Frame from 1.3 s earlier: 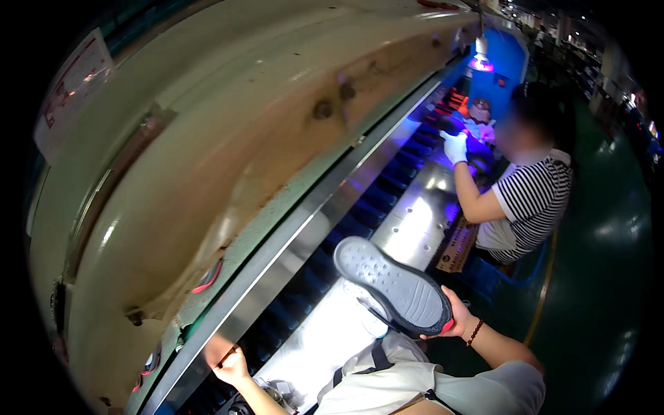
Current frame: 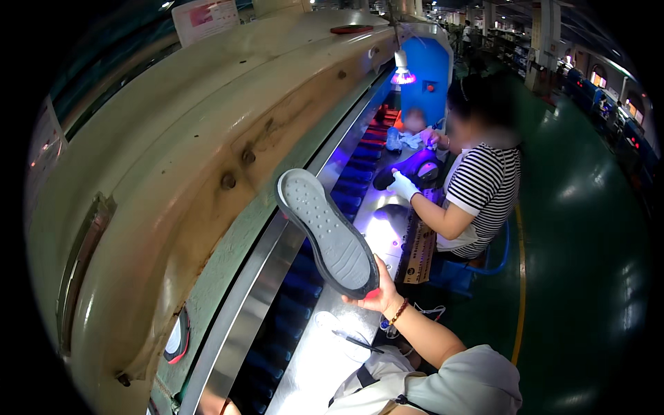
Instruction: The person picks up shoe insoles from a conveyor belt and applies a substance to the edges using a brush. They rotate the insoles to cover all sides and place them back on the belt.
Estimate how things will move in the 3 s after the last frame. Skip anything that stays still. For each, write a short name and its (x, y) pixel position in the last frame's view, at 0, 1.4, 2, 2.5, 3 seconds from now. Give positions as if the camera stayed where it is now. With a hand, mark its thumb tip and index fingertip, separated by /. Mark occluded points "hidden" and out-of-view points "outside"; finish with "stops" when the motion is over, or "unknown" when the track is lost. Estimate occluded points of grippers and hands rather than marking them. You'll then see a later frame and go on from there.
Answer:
grey shoe sole with black rim and red heel: (329, 234) (326, 247) (327, 250) (323, 216) hidden
left hand: (204, 397)/(199, 383) (231, 313)/(235, 298) (194, 395)/(188, 381) (202, 406)/(198, 392) (205, 403)/(200, 389)
right hand: (374, 253)/(346, 260) (371, 262)/(336, 276) (376, 267)/(346, 274) (386, 216)/(351, 226) (280, 172)/(286, 182)

